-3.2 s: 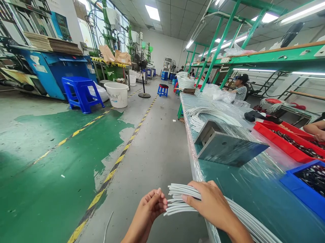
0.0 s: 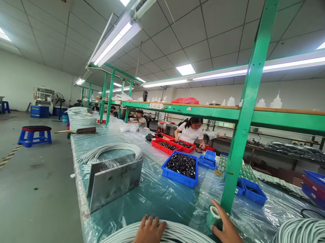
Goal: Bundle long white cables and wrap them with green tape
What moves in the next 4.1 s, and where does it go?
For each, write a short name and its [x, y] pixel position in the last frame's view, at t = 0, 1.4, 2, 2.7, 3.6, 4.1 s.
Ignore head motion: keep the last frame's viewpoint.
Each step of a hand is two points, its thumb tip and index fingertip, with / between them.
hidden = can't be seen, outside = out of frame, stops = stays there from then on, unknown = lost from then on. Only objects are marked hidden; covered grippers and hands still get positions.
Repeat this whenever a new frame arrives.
bundle of long white cables: [168, 232] [158, 235] [188, 234] [188, 229] stops
roll of green tape: [214, 218] [219, 232] [214, 225] [208, 213] [201, 215] [195, 214]
left hand: [154, 233]/[167, 223] outside/[180, 213] outside/[185, 232] [179, 233]/[192, 200] [183, 234]/[185, 233] [186, 238]/[188, 234]
right hand: [214, 222]/[211, 200] [216, 212]/[217, 217] [213, 210]/[213, 219] [205, 195]/[206, 217] [198, 228]/[201, 214] [191, 216]/[205, 215]

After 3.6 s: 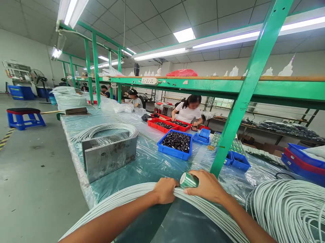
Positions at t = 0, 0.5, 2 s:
bundle of long white cables: [177, 192] [176, 193] [175, 186]
roll of green tape: [189, 181] [183, 181] [180, 178]
right hand: [185, 191]/[189, 180] [180, 182]/[192, 181] [177, 176]/[178, 179]

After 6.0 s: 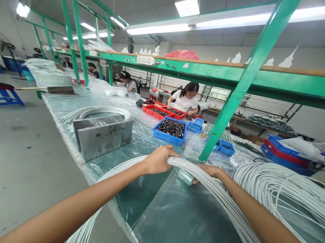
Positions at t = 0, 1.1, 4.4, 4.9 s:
bundle of long white cables: [174, 161] [168, 170] [174, 176] [182, 174]
roll of green tape: [186, 177] hidden [214, 132] [222, 133]
left hand: [167, 165]/[181, 163] [165, 173]/[180, 153] [177, 177]/[179, 163] [205, 159]/[197, 164]

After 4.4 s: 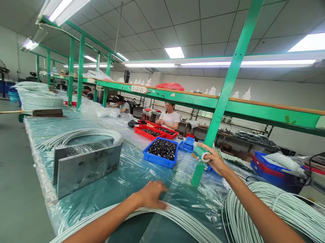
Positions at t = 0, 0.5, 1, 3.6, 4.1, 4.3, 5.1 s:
bundle of long white cables: [164, 209] [168, 206] [168, 206] [168, 206] [168, 206] [168, 206] [171, 213]
roll of green tape: [202, 155] [210, 156] [220, 155] [231, 160] [226, 168] [224, 170] [223, 149]
left hand: [169, 210]/[171, 192] [195, 186]/[189, 192] unknown
right hand: [203, 156]/[198, 144] [212, 155]/[204, 146] [217, 150]/[206, 142] [229, 154]/[217, 145] [223, 163]/[210, 153] [222, 164]/[208, 153] [224, 150]/[224, 135]

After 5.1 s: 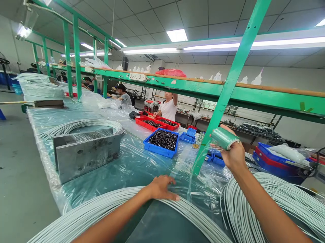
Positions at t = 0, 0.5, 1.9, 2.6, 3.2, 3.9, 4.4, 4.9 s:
bundle of long white cables: [168, 200] [168, 197] [174, 197] [174, 198] [174, 196] [173, 196] [173, 198] [174, 203]
roll of green tape: [224, 138] [217, 125] [195, 155] [187, 174] stops
left hand: [178, 201]/[177, 186] [167, 207]/[172, 196] [166, 199]/[185, 186] [165, 201]/[185, 184] [166, 200]/[184, 187] [168, 201]/[181, 195] [168, 201]/[178, 201] [170, 222]/[183, 199]
right hand: [225, 139]/[226, 123] [219, 123]/[216, 113] [194, 153]/[187, 150] [193, 175]/[194, 179] [178, 191]/[182, 195] [162, 228]/[156, 209] unknown

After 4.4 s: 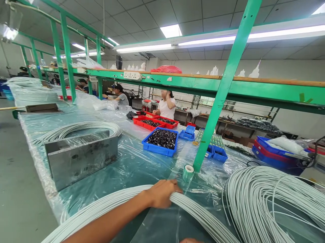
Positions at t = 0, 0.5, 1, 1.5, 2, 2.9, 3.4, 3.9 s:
bundle of long white cables: [175, 198] [176, 204] [175, 204] [174, 202] [174, 203] [173, 205] [171, 202] [174, 196]
roll of green tape: [188, 173] [188, 173] [188, 173] [188, 173] [187, 173] [176, 156] [179, 186] hidden
left hand: [170, 202]/[180, 201] [172, 223]/[185, 199] [175, 218]/[180, 197] [171, 210]/[181, 198] [170, 210]/[180, 201] [170, 212]/[180, 203] [173, 213]/[179, 196] [174, 208]/[184, 194]

